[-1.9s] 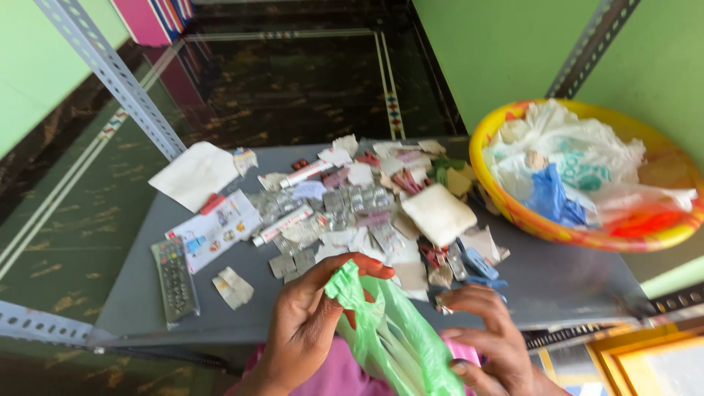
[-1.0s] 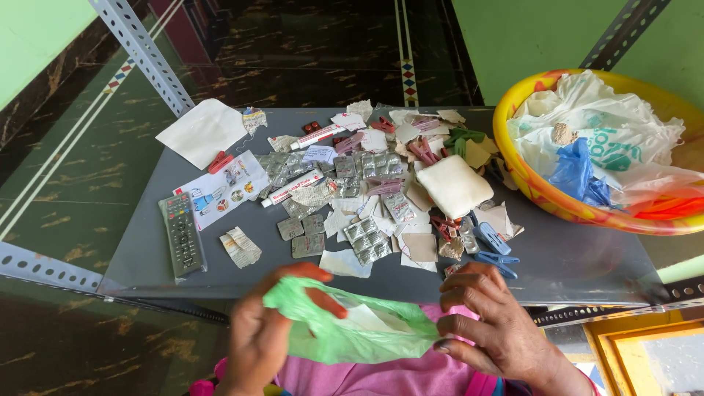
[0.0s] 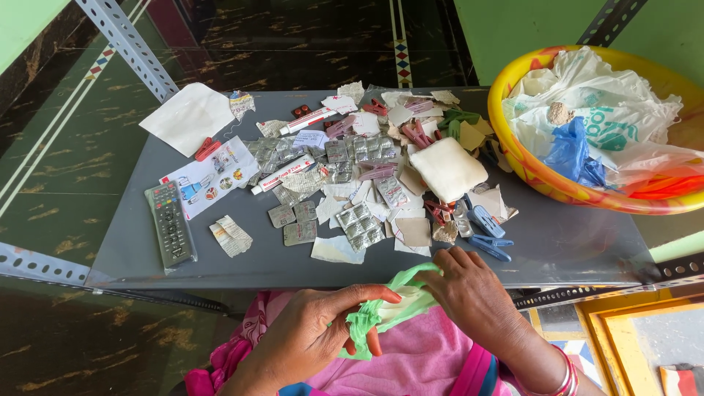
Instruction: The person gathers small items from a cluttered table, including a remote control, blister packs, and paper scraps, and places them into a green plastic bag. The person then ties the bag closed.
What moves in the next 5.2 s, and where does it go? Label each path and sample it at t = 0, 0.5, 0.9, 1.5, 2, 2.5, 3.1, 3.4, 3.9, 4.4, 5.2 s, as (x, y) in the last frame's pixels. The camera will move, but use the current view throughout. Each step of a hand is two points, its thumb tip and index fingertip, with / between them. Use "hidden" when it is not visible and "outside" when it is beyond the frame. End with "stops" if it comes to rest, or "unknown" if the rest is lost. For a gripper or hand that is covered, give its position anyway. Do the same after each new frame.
green plastic bag: (391, 306) (388, 313) (384, 323) (396, 310) (383, 285) (365, 292) (401, 294) (405, 298) (411, 292) (419, 305) (402, 301)
left hand: (356, 316)/(396, 298) (299, 288)/(325, 301) (282, 310)/(304, 317) (261, 287)/(283, 300) (315, 265)/(338, 245) (322, 293)/(291, 255) (376, 310)/(380, 288) (382, 342)/(395, 279) (382, 313)/(394, 289) (405, 350)/(408, 298) (341, 305)/(329, 291)
right hand: (429, 289)/(420, 276) (490, 270)/(494, 270) (505, 307)/(512, 303) (535, 288)/(531, 279) (459, 270)/(470, 210) (433, 285)/(419, 272) (470, 263)/(453, 261) (472, 269)/(458, 245) (483, 272)/(461, 265) (496, 273)/(477, 274) (509, 250)/(492, 250)

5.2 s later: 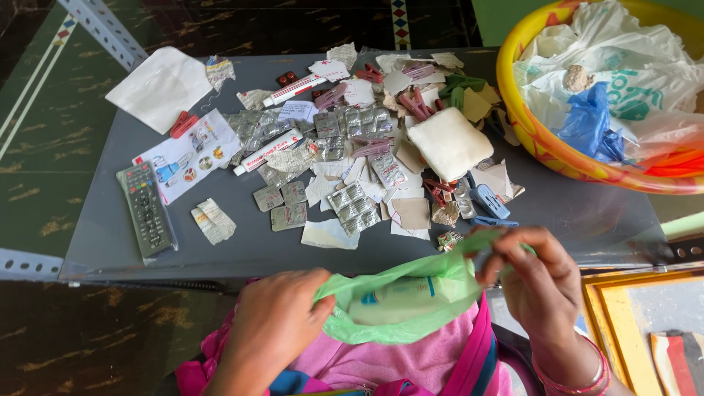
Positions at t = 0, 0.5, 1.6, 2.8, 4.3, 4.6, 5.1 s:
green plastic bag: (398, 301) (378, 292) (429, 316) (378, 330) (381, 304) stops
white folded cotton pad: (450, 144) (450, 144) (443, 128) (442, 218) (443, 207) (426, 166) (416, 154)
left hand: (332, 303)/(319, 287) (312, 296)/(324, 268) (346, 338)/(364, 292) outside/(377, 333) (396, 291)/(381, 225) (388, 280)/(377, 225) (373, 274)/(364, 225)
right hand: (521, 248)/(501, 247) (544, 270)/(532, 267) (450, 143)/(455, 122) (485, 212)/(473, 198) (468, 196)/(458, 184) (463, 157)/(467, 135) (673, 82)/outside

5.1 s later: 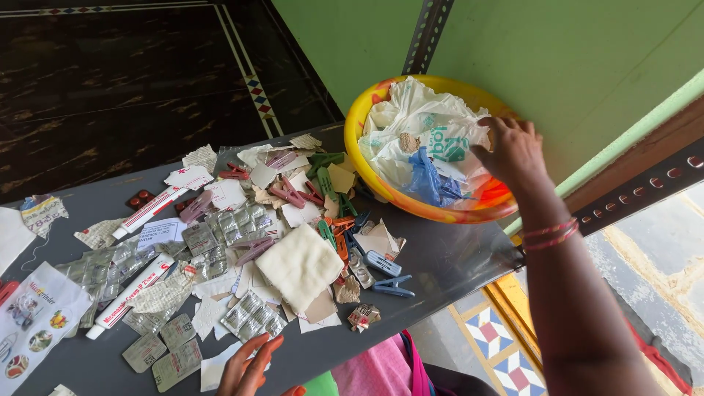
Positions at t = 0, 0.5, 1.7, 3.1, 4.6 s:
white folded cotton pad: (299, 266) (299, 266) (299, 266) (289, 279) (185, 383)
white plastic bag with teal print: (451, 145) (469, 122) (308, 319) (171, 391) outside
left hand: (292, 385)/(268, 332) (291, 385)/(267, 333) (261, 376)/(315, 334) outside/(112, 367) outside/(177, 352)
right hand: (472, 146)/(483, 119) (513, 101)/(515, 95) (392, 348)/(370, 334) (296, 277)/(304, 241) outside/(210, 343)

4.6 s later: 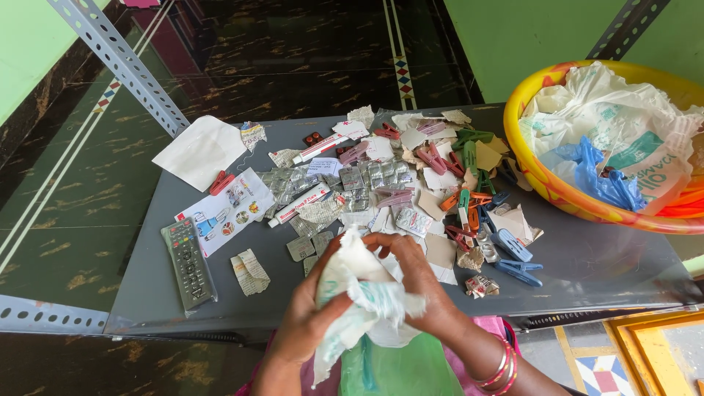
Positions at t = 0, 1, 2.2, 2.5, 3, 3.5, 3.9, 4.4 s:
white plastic bag with teal print: (363, 308) (366, 289) (377, 300) (392, 319) (384, 301) (386, 300) (418, 265) (436, 229)
left hand: (347, 297)/(345, 243) (311, 295)/(312, 250) (358, 290)/(351, 248) (369, 304)/(377, 267) (350, 282)/(370, 278) (340, 274)/(345, 246) (389, 320)/(372, 257) (411, 306)/(413, 299)
right hand: (363, 293)/(370, 243) (415, 282)/(405, 262) (412, 266)/(406, 230) (413, 259)/(407, 246) (447, 220)/(445, 204) (396, 272)/(394, 251) (445, 237)/(436, 223) (459, 223)/(471, 209)

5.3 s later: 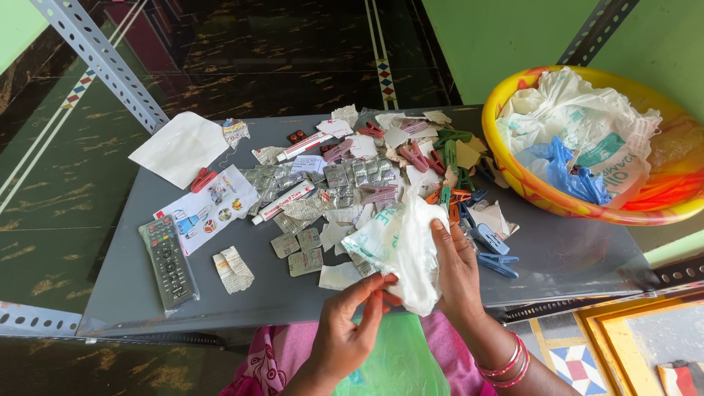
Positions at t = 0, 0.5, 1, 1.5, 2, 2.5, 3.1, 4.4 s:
white plastic bag with teal print: (401, 247) (392, 255) (414, 240) (401, 257) (404, 247) (401, 249) (394, 246) (392, 268)
left hand: (387, 299)/(391, 277) (381, 293)/(331, 263) (383, 284)/(375, 270) (376, 293)/(378, 260) (360, 285)/(344, 247) (377, 277)/(357, 244) (356, 273)/(343, 241) (344, 269)/(347, 245)
right hand: (440, 225)/(429, 219) (432, 231)/(418, 225) (459, 223)/(450, 211) (426, 253)/(427, 229) (407, 259)/(420, 227) (410, 257)/(407, 229) (409, 256)/(404, 232) (405, 297)/(398, 269)

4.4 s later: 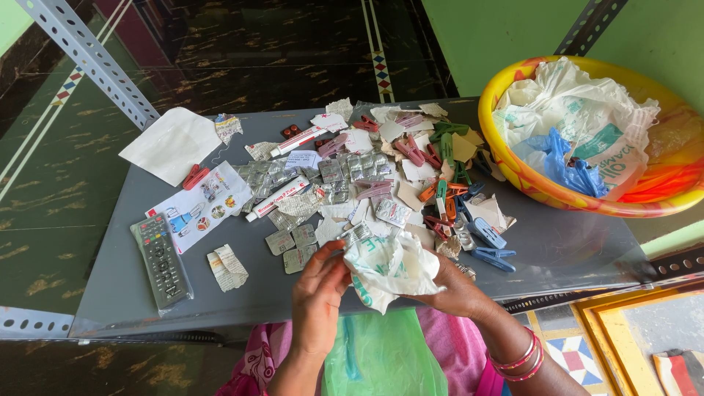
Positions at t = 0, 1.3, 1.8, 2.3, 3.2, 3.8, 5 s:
white plastic bag with teal print: (388, 264) (393, 282) (390, 298) (381, 271) (379, 259) (373, 274) (398, 245)
left hand: (339, 266)/(343, 242) (362, 273)/(352, 241) (370, 281)/(370, 254) (360, 272)/(350, 237) (349, 266)/(337, 237) (340, 275)/(327, 249) (370, 280)/(362, 269)
right hand: (402, 294)/(395, 265) (403, 289)/(387, 265) (404, 303)/(386, 282) (398, 268)/(392, 246) (394, 290)/(416, 203) (393, 292)/(390, 263) (398, 256)/(411, 223)

